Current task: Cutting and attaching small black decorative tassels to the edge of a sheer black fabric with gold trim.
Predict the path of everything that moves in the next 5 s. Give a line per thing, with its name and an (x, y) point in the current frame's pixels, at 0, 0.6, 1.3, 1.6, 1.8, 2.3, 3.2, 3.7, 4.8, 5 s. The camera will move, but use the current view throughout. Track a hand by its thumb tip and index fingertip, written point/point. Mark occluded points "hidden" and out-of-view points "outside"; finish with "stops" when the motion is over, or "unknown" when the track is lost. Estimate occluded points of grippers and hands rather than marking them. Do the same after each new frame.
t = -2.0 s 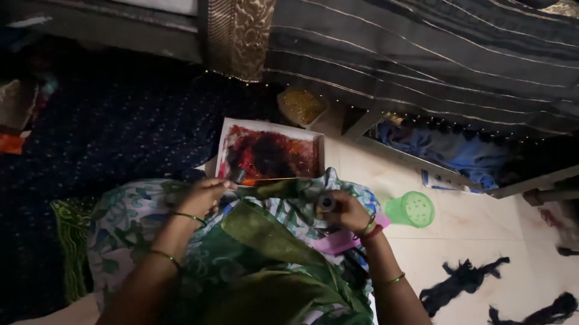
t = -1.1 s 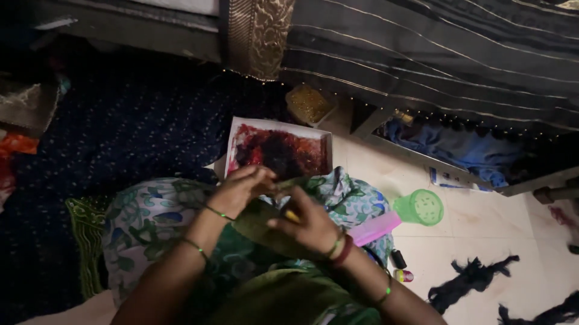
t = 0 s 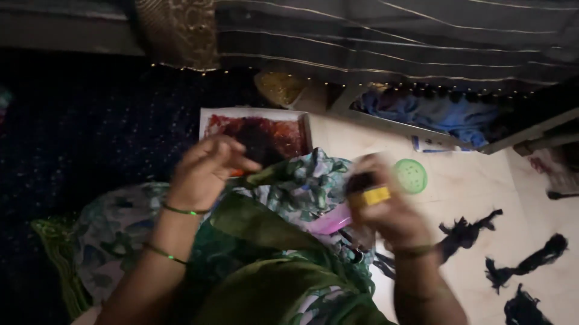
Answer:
spool of yellow thread: (371, 192) (345, 149) (219, 226) (291, 155) (335, 141) (303, 163) (352, 157) (234, 199) hidden hidden
looped bundle of yellow thread: hidden (272, 154) (267, 161) (265, 164) (263, 166) (263, 166) (263, 165) hidden (263, 173) (265, 172)
left hand: (222, 145)/(240, 149) (196, 163)/(199, 164) (212, 166)/(221, 165) (240, 199)/(245, 209) (211, 175)/(216, 179) (211, 175)/(212, 179) (200, 167)/(205, 166) (247, 188)/(253, 201) (203, 177)/(206, 178) (203, 178)/(206, 179)
right hand: (361, 208)/(359, 170) (348, 137)/(347, 137) (209, 242)/(202, 218) (286, 142)/(269, 138) (336, 124)/(332, 124) (293, 167)/(294, 153) (346, 146)/(348, 154) (227, 212)/(215, 196) (343, 160)/(348, 158) (344, 167)/(350, 168)

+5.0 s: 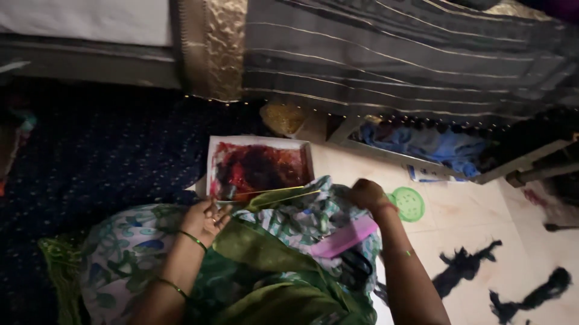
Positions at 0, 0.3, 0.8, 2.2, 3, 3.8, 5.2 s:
spool of yellow thread: hidden (355, 210) (342, 182) (363, 193) (350, 183) (347, 164) (290, 256)
looped bundle of yellow thread: (270, 194) (241, 198) hidden (266, 198) (273, 199) (264, 201) hidden
left hand: (209, 199)/(212, 200) (214, 187)/(219, 189) (242, 229)/(248, 238) (204, 200)/(208, 205) (206, 207)/(208, 213) (210, 207)/(213, 214) (242, 198)/(252, 207)
right hand: (347, 192)/(353, 193) (337, 214)/(339, 194) (355, 166)/(330, 156) (365, 180)/(359, 181) (357, 169)/(350, 171) (349, 159)/(343, 151) (301, 247)/(278, 231)

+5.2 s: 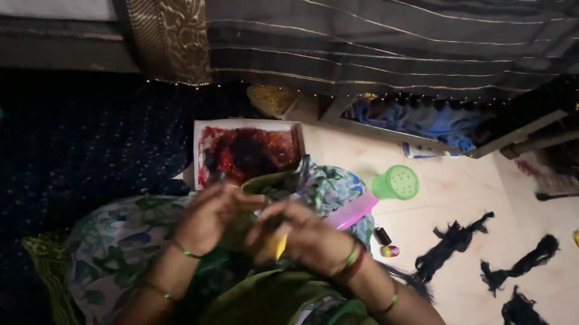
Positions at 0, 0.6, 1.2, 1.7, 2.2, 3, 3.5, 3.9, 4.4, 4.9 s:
spool of yellow thread: (276, 242) (335, 160) (277, 213) (347, 179) (335, 137) (248, 269) (336, 160) (314, 193) (257, 278) (336, 167)
looped bundle of yellow thread: hidden (251, 211) (249, 204) (248, 198) (250, 193) (252, 188) (253, 185) (261, 185) stops
left hand: (227, 186)/(238, 195) (208, 230)/(215, 234) (257, 231)/(270, 224) (200, 205)/(207, 208) (198, 202)/(202, 208) (270, 219)/(273, 225) (195, 189)/(200, 197) (207, 185)/(210, 188) (261, 217)/(271, 216) (197, 189)/(202, 195)
right hand: (286, 232)/(263, 218) (335, 152)/(333, 148) (280, 216)/(249, 196) (354, 167)/(349, 164) (334, 133)/(335, 125) (242, 280)/(211, 254) (337, 153)/(337, 149) (347, 165)/(343, 162) (255, 271)/(235, 240) (334, 157)/(333, 152)

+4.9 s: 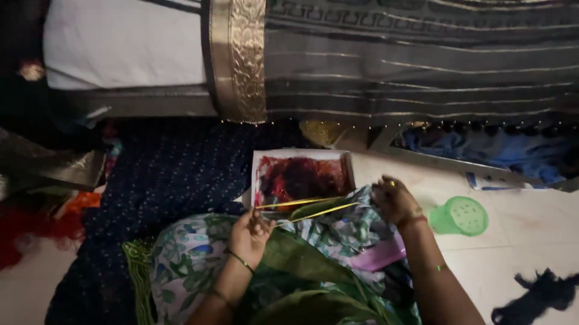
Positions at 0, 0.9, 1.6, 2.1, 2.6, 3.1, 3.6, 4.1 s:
spool of yellow thread: (384, 191) hidden (350, 190) (366, 232) (369, 165) (382, 180) (370, 201) (367, 155)
looped bundle of yellow thread: (306, 209) (304, 204) (311, 211) (299, 223) (292, 202) (301, 199) (298, 206) (291, 197)
left hand: (250, 210)/(254, 216) (241, 209)/(247, 210) (277, 213)/(286, 217) (252, 205)/(259, 211) (247, 203)/(250, 209) (240, 191)/(245, 196) (251, 185)/(258, 190) (249, 191)/(253, 201)
right hand: (381, 182)/(381, 176) (374, 179)/(369, 172) (354, 181)/(340, 166) (366, 223)/(359, 213) (370, 165)/(364, 163) (376, 175)/(378, 169) (360, 211)/(354, 190) (367, 154)/(365, 145)

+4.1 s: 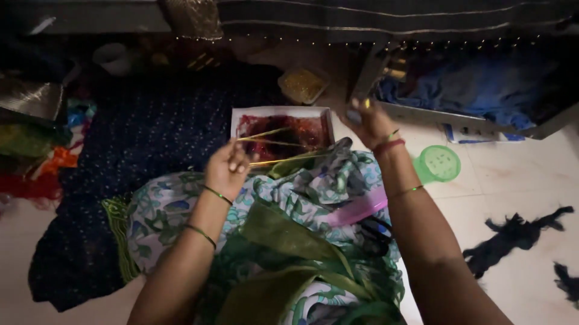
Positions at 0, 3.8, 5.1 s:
spool of yellow thread: (356, 112) (367, 142) (352, 121)
looped bundle of yellow thread: (280, 152) (282, 151) (285, 136)
left hand: (239, 147)/(243, 156) (225, 138)/(231, 144) (226, 144)/(232, 146)
right hand: (356, 111)/(355, 103) (367, 99)/(370, 97) (356, 111)/(353, 110)

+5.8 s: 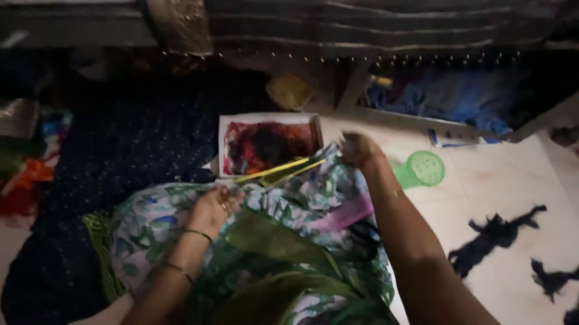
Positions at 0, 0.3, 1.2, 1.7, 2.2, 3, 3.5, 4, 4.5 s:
spool of yellow thread: (348, 144) (302, 155) (337, 200) (443, 180) (434, 185) (409, 199) stops
looped bundle of yellow thread: (280, 171) hidden hidden (262, 166) hidden hidden (304, 156) (278, 139) (252, 133)
black-handled scissors: (361, 231) (361, 231) (361, 231) (361, 231) (361, 231) (366, 237) (369, 241) (392, 215) (282, 169)
left hand: (220, 189)/(224, 195) (255, 144)/(266, 145) (305, 206)/(311, 202) (228, 155)/(231, 160) (278, 195)/(280, 208) (308, 189)/(311, 184) (295, 158)/(294, 161) (274, 142)/(277, 147) (252, 136)/(251, 137)
right hand: (345, 130)/(343, 132) (301, 162)/(291, 143) (310, 196)/(306, 190) (444, 167)/(446, 166) (417, 193)/(450, 188) (329, 160)/(324, 171) (382, 258)/(380, 234) (415, 261)/(402, 248) (291, 203)/(292, 200)

